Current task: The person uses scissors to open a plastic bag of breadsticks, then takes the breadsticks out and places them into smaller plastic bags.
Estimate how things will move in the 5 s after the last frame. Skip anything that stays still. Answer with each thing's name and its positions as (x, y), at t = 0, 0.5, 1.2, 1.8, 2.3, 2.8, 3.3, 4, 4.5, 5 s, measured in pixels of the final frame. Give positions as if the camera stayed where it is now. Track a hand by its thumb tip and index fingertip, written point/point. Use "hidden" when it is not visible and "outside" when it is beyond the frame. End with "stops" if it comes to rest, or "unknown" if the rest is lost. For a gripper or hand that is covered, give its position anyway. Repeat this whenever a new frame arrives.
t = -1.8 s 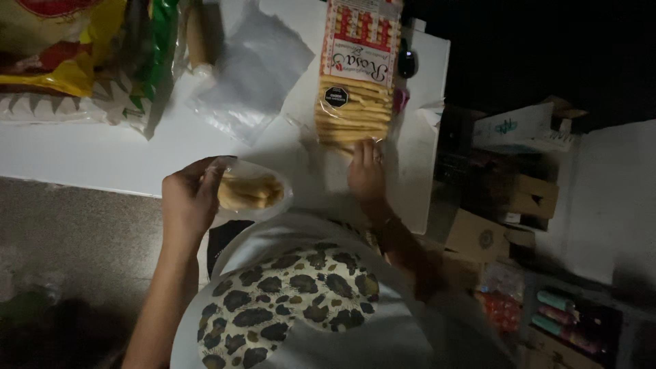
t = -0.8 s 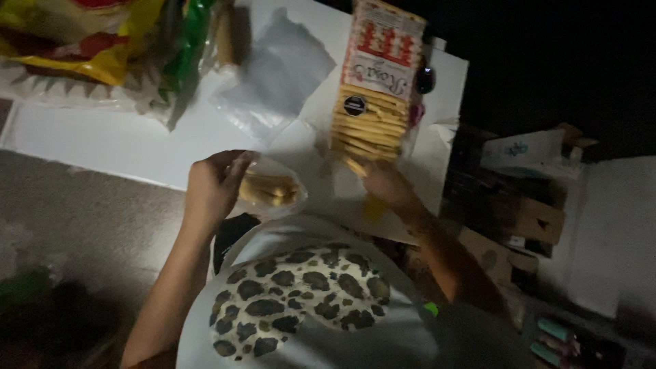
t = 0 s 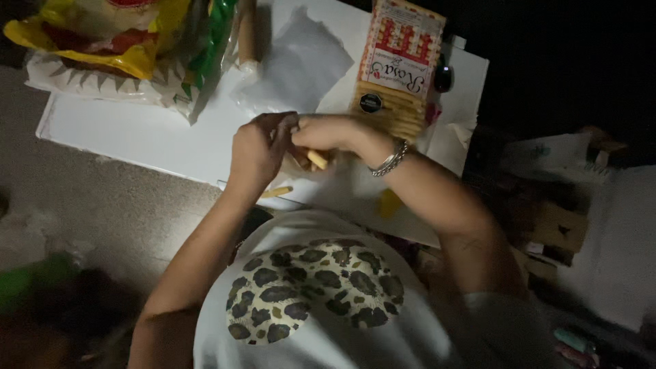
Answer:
small clear plastic bag: (300, 159) (300, 141) (248, 142) (263, 156) (274, 166) (285, 172) (275, 176) (284, 172) (289, 158) (282, 159)
short breadstick piece: (277, 192) (277, 192) (277, 192) (298, 142) hidden hidden hidden hidden hidden hidden
small bunch of breadsticks: hidden hidden hidden hidden hidden (372, 155) (375, 160) (378, 184) (296, 150) hidden
left hand: (291, 115)/(293, 117) (278, 107)/(285, 103) (206, 114)/(222, 110) (245, 124)/(255, 126) (245, 137)/(257, 138) (250, 144)/(260, 145) (250, 145)/(259, 147) (272, 143)/(276, 150) (273, 130)/(287, 137) (267, 183)/(254, 195)
right hand: (285, 145)/(294, 157) (316, 118)/(310, 96) (323, 202)/(322, 186) (307, 155)/(311, 142) (358, 175)/(358, 178) (366, 168)/(372, 162) (389, 147)/(389, 148) (402, 206)/(404, 193) (292, 190)/(294, 157) (317, 154)/(310, 151)

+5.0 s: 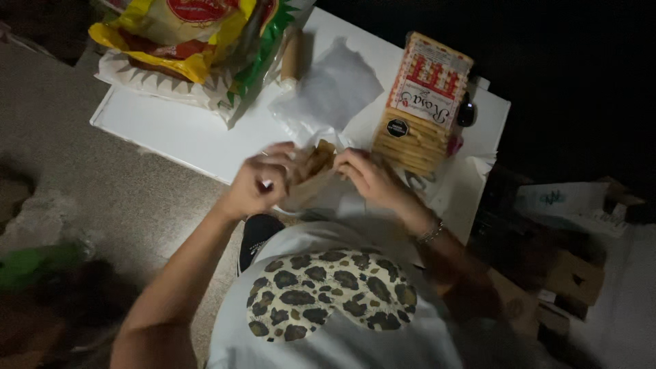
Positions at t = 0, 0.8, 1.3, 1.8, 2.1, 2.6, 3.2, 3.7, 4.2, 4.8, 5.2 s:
small clear plastic bag: (311, 168) (305, 154) (310, 151) (299, 160) (273, 152) (284, 175) (266, 170) (267, 181) (243, 171) (232, 162) (253, 225)
left hand: (297, 186)/(282, 197) (277, 137)/(269, 129) (272, 148)/(269, 142) (258, 119)/(250, 136) (266, 141)/(260, 133) (269, 150)/(266, 134) (267, 155)/(260, 154) (241, 169)/(220, 138) (224, 145)/(228, 167) (246, 195)/(260, 194) (262, 211)/(275, 209)
right hand: (341, 168)/(335, 165) (343, 149)/(351, 139) (361, 148)/(357, 145) (341, 141)/(343, 140) (340, 146)/(342, 146) (313, 156)/(316, 151) (317, 166)/(328, 153) (312, 152)/(319, 140) (279, 152)/(271, 147) (257, 227)/(268, 229) (252, 193)/(247, 189)

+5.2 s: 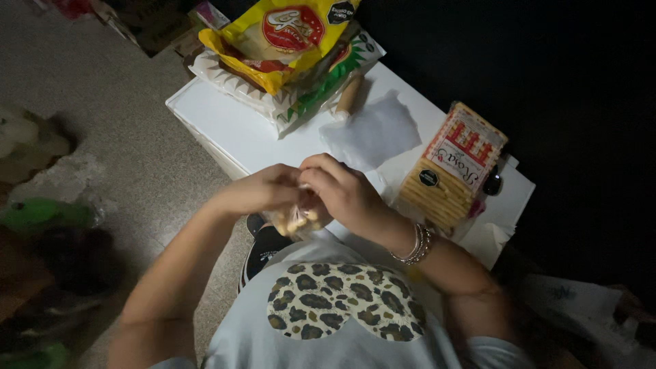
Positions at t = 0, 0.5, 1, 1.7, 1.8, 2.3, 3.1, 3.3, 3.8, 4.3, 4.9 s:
small clear plastic bag: (298, 214) (294, 126) (287, 140) (294, 177) (289, 179) (303, 190) (316, 187) (327, 168) (338, 159) (327, 178) (326, 173)
left hand: (312, 203)/(321, 206) (307, 150)/(297, 156) (305, 152)/(301, 157) (299, 163)/(297, 154) (305, 169)/(304, 164) (305, 166)/(311, 166) (316, 166)/(312, 168) (326, 161)/(325, 160) (332, 160)/(337, 149) (342, 152)/(336, 148) (332, 141)/(333, 136)
right hand: (305, 187)/(302, 183) (323, 145)/(314, 151) (318, 132)/(312, 135) (312, 158)/(301, 131) (308, 169)/(296, 130) (326, 166)/(317, 164) (322, 190)/(330, 201) (332, 181)/(325, 178) (340, 156)/(335, 161) (347, 140)/(346, 147) (349, 133)/(342, 130)

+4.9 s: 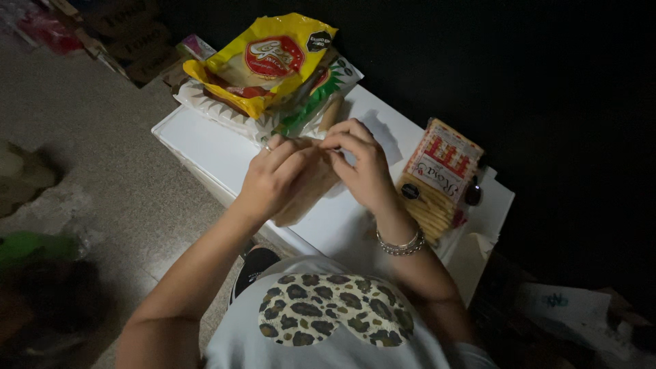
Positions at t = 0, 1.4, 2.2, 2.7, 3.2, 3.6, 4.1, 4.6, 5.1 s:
small clear plastic bag: (309, 189) (315, 172) (257, 176) (289, 135) (289, 145) stops
small clear plastic bag: hidden hidden hidden hidden hidden (345, 154) (324, 171) (318, 197) (323, 204)
left hand: (313, 158)/(313, 153) (308, 161)/(304, 162) (273, 186)/(253, 179) (289, 150)/(279, 129) (302, 202)/(313, 177) (281, 224)/(286, 206) (307, 210)/(311, 205) (327, 188)/(327, 190) (308, 190)/(313, 191)
right hand: (329, 149)/(322, 148) (317, 177)/(323, 190) (350, 205)/(347, 207) (367, 242)/(364, 241) (377, 159)/(391, 144) (371, 161)/(381, 145) (349, 163)/(349, 157) (328, 201)/(332, 186) (338, 202)/(343, 205)

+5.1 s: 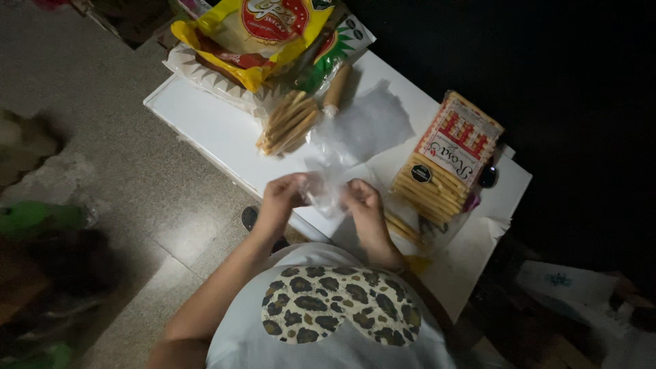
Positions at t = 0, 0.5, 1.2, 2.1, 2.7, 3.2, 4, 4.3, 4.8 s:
small clear plastic bag: (324, 192) (314, 198) (319, 183) (326, 173) (324, 186) (325, 185) (321, 185) stops
pair of breadsticks: (404, 228) (404, 228) (404, 228) (386, 232) (325, 186) (342, 184) (335, 183) (333, 186) (329, 184)
left hand: (307, 177)/(313, 178) (291, 174)/(283, 168) (314, 194)/(321, 182) (330, 169)/(325, 165) (345, 187)/(338, 185) (342, 185)/(334, 185) (339, 193)/(331, 191) stops
right hand: (339, 191)/(345, 194) (349, 193)/(356, 184) (287, 194)/(289, 170) (387, 253)/(393, 243) (337, 198)/(335, 194) (392, 235)/(394, 226) (415, 221)/(416, 213) (419, 208)/(419, 201) (421, 207)/(423, 203)

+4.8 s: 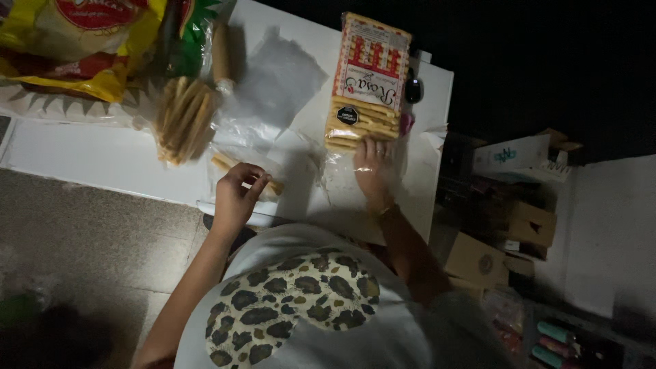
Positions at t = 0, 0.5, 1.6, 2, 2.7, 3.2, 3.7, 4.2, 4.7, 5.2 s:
small bunch of breadsticks: (356, 146) (349, 170) hidden hidden hidden hidden hidden hidden hidden hidden
small bunch of breadsticks: hidden hidden hidden (361, 143) (361, 145) (359, 159) (277, 177) hidden hidden hidden
left hand: (269, 176)/(263, 175) (262, 167)/(257, 167) (257, 170)/(256, 166) (264, 173)/(263, 170) (265, 170)/(263, 169) (268, 167)/(267, 166) (275, 165)/(275, 161) (263, 166)/(263, 163) (262, 170)/(263, 167) (267, 171)/(266, 168)
right hand: (361, 148)/(362, 144) (352, 184)/(355, 169) (248, 183)/(249, 178) (248, 190)/(251, 192) (371, 149)/(374, 134) (371, 188)/(379, 185) (286, 184)/(286, 168) (324, 187)/(321, 172) (357, 151)/(369, 133) (348, 152)/(358, 142)

